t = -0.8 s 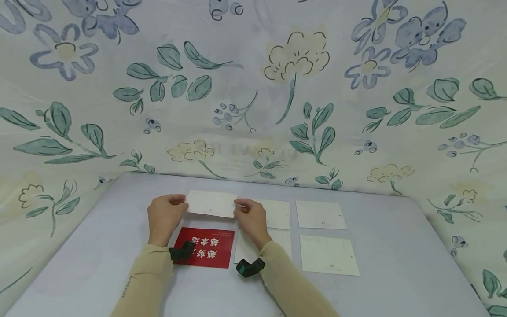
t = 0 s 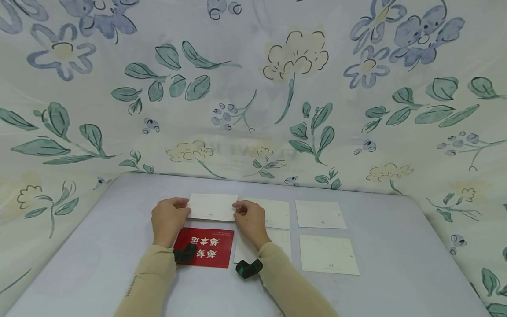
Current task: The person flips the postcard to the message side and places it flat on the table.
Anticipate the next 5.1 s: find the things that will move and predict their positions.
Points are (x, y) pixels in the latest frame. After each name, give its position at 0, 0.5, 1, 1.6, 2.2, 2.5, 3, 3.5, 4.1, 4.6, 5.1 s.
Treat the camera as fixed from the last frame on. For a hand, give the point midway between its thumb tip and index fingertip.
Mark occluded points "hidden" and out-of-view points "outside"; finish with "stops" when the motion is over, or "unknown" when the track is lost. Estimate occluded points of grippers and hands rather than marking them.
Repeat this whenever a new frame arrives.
left hand: (176, 203) (177, 203) (177, 204) (174, 203) (176, 198) (177, 196) (179, 199) (174, 210) (172, 228) (168, 242) (171, 246)
right hand: (223, 209) (223, 210) (223, 210) (219, 208) (209, 207) (206, 207) (201, 215) (206, 229) (210, 241) (215, 248) (214, 252)

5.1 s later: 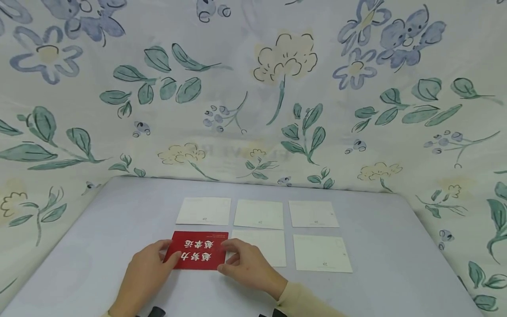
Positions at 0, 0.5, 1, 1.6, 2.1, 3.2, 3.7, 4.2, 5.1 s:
red postcard with white characters and white back: (196, 250) (196, 248) (194, 245) (194, 242) (195, 239) (193, 236) (193, 235) stops
left hand: (164, 251) (163, 249) (159, 244) (159, 243) (158, 241) (155, 235) (153, 234) (152, 232) (151, 229)
right hand: (208, 255) (207, 252) (208, 248) (209, 245) stops

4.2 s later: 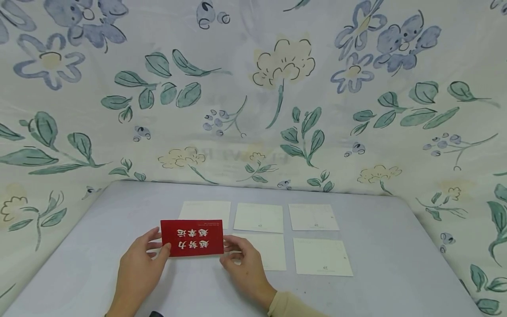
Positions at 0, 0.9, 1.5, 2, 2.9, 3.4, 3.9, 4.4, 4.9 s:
red postcard with white characters and white back: (193, 238) (192, 236) (192, 235) (192, 237) (191, 244) (190, 246) stops

